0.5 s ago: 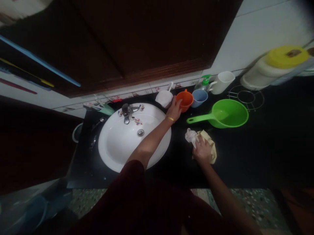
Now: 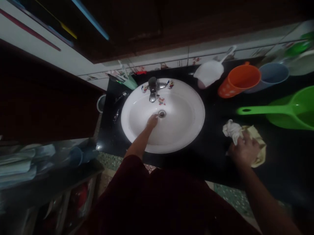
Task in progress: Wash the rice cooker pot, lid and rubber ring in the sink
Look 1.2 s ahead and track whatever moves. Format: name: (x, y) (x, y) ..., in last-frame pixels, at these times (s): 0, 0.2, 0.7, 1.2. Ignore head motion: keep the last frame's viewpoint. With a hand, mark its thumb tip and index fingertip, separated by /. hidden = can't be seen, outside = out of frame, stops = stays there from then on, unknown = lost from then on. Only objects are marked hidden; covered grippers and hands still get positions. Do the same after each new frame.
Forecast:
yellow and white cleaning cloth: (247, 140) (247, 141) (247, 140) (206, 133)
left hand: (157, 118)/(158, 115) (162, 115)/(163, 112) (149, 115)/(151, 114) unknown
right hand: (232, 143)/(232, 137) (233, 144)/(235, 137) (233, 141)/(235, 135) (196, 139)/(193, 129)

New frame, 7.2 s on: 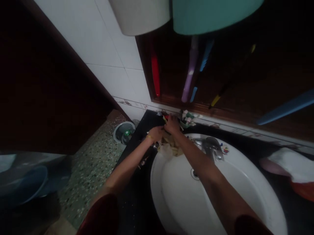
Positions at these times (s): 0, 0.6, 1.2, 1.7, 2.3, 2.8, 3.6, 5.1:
yellow and white cleaning cloth: (168, 146) (165, 141) (166, 117) (127, 120) (136, 134) (123, 159) (147, 140) (188, 144)
red brush and small green tube bunch: (166, 117) (165, 117) (181, 145) (157, 122) (164, 117) stops
small dark tube with silver cap: hidden hidden hidden (150, 144) (150, 144) (148, 133) (158, 124) (158, 124)
small dark tube: (143, 163) (143, 163) (143, 163) (143, 163) (143, 163) (143, 163) (169, 146) (155, 132)
left hand: (168, 132)/(166, 129) (161, 140)/(159, 139) (175, 122)/(176, 120) (137, 116)/(135, 115) (136, 134)/(137, 132) (125, 159)/(126, 156) (157, 150)/(160, 145) (187, 153)/(190, 146)
right hand: (166, 124)/(170, 114) (166, 123)/(168, 122) (176, 147)/(178, 145) (160, 127)/(161, 127) (164, 120)/(168, 117) (151, 138)/(151, 134) (170, 149)/(168, 145) outside/(287, 233)

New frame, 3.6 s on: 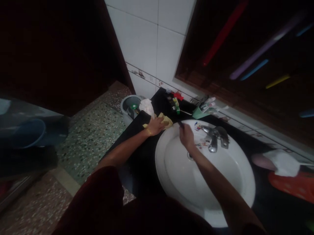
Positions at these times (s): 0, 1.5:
yellow and white cleaning cloth: (156, 117) (196, 128)
small dark tube: (181, 125) (168, 110)
left hand: (163, 127)/(167, 124) (194, 135)/(197, 130)
right hand: (178, 129)/(176, 125) (246, 209)/(249, 204)

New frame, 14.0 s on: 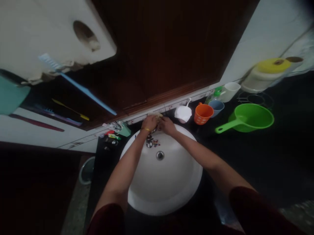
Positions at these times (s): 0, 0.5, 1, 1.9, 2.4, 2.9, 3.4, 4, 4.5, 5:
yellow and white cleaning cloth: (158, 118) (171, 113) (182, 109) (186, 126) (180, 118) (215, 133) (218, 141) (186, 107) (192, 107) (231, 135)
orange plastic cup: (203, 114) (203, 114) (203, 114) (203, 114) (203, 114) (203, 114) (199, 111) (177, 127) (182, 119) (184, 114)
pink cup with white strainer on top: (183, 114) (185, 111) (171, 114) (168, 111) (168, 109) (166, 109) stops
left hand: (154, 118)/(158, 117) (191, 117)/(183, 104) (176, 119)/(170, 103) (171, 116)/(167, 106) (172, 113)/(168, 105) (171, 112)/(162, 104) (200, 117)/(197, 116) (176, 135)/(175, 135) (182, 126)/(180, 126) (186, 120)/(181, 114)

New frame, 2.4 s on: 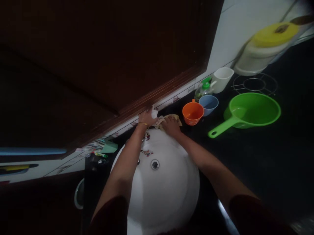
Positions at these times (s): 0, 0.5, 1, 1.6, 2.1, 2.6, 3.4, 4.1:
yellow and white cleaning cloth: (169, 121) (210, 134) (214, 144) (175, 107) (181, 105) (229, 134) (284, 157) (304, 122)
orange plastic cup: (193, 113) (193, 113) (188, 111) (162, 139) (168, 126) (171, 118) stops
blue plastic cup: (209, 104) (209, 104) (209, 104) (209, 104) (209, 104) (209, 104) (191, 124) (203, 121)
green plastic water ladle: (252, 111) (252, 111) (252, 111) (252, 111) (252, 111) (252, 111) (252, 111) (264, 98)
left hand: (157, 118)/(152, 108) (155, 118)/(144, 110) (190, 120)/(186, 118) (160, 151)/(160, 149) (168, 136)/(167, 136) (174, 126)/(167, 119) (195, 129)/(190, 126) (242, 120)/(231, 118)
right hand: (163, 124)/(162, 123) (206, 137)/(203, 132) (210, 148)/(206, 141) (170, 109)/(168, 108) (179, 108)/(177, 104) (220, 137)/(214, 131) (268, 160)/(264, 150) (306, 126)/(299, 122)

